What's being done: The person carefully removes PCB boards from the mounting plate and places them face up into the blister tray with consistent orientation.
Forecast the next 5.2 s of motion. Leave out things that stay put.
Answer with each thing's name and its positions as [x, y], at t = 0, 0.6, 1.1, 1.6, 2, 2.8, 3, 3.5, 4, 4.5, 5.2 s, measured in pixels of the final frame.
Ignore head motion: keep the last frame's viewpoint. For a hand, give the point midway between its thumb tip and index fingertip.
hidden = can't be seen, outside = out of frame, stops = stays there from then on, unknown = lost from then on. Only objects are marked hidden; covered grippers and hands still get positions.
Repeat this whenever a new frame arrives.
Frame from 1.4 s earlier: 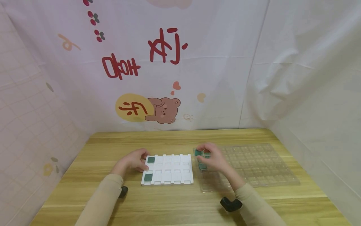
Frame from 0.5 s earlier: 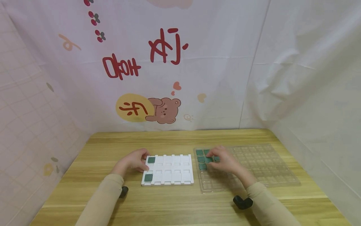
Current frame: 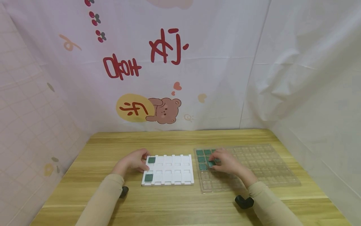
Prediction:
right hand: [212, 166] [212, 167] [212, 167] [212, 164] [210, 159] [198, 154] [193, 154] [178, 158] [165, 161] [157, 158] [152, 160]

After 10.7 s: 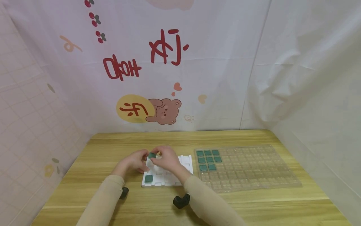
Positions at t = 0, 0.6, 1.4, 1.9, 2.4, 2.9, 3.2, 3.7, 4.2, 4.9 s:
small green square PCB: [152, 156] [156, 153] [170, 153] [182, 153] [195, 155] [206, 160] [211, 162] [218, 165] stops
right hand: [151, 157] [155, 155] [169, 155] [181, 156] [194, 157] [206, 162] [211, 164] [219, 167] [222, 167] [222, 168]

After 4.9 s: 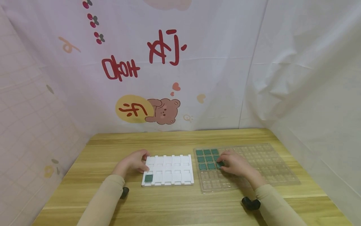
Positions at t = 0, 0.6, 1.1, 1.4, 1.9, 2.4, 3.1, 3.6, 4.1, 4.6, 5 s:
right hand: [221, 167] [220, 163] [214, 159] [208, 159] [195, 157] [180, 157] [163, 163] [153, 167] [149, 176] [147, 179] [148, 179]

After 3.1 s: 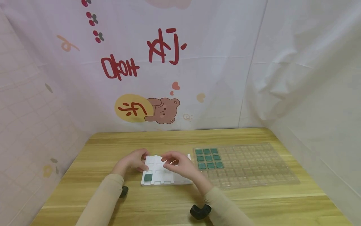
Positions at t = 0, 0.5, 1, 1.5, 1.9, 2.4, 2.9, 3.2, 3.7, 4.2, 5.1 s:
right hand: [162, 162] [153, 167] [148, 175] [146, 178] stops

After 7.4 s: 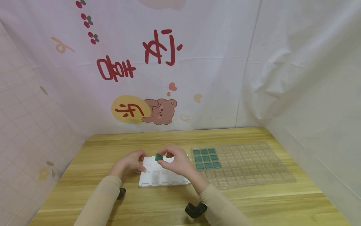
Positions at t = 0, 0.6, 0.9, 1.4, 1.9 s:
small green square PCB: [159, 158] [176, 154] [184, 155] [193, 160] [198, 167]
right hand: [158, 160] [175, 157] [183, 157] [193, 163] [198, 170]

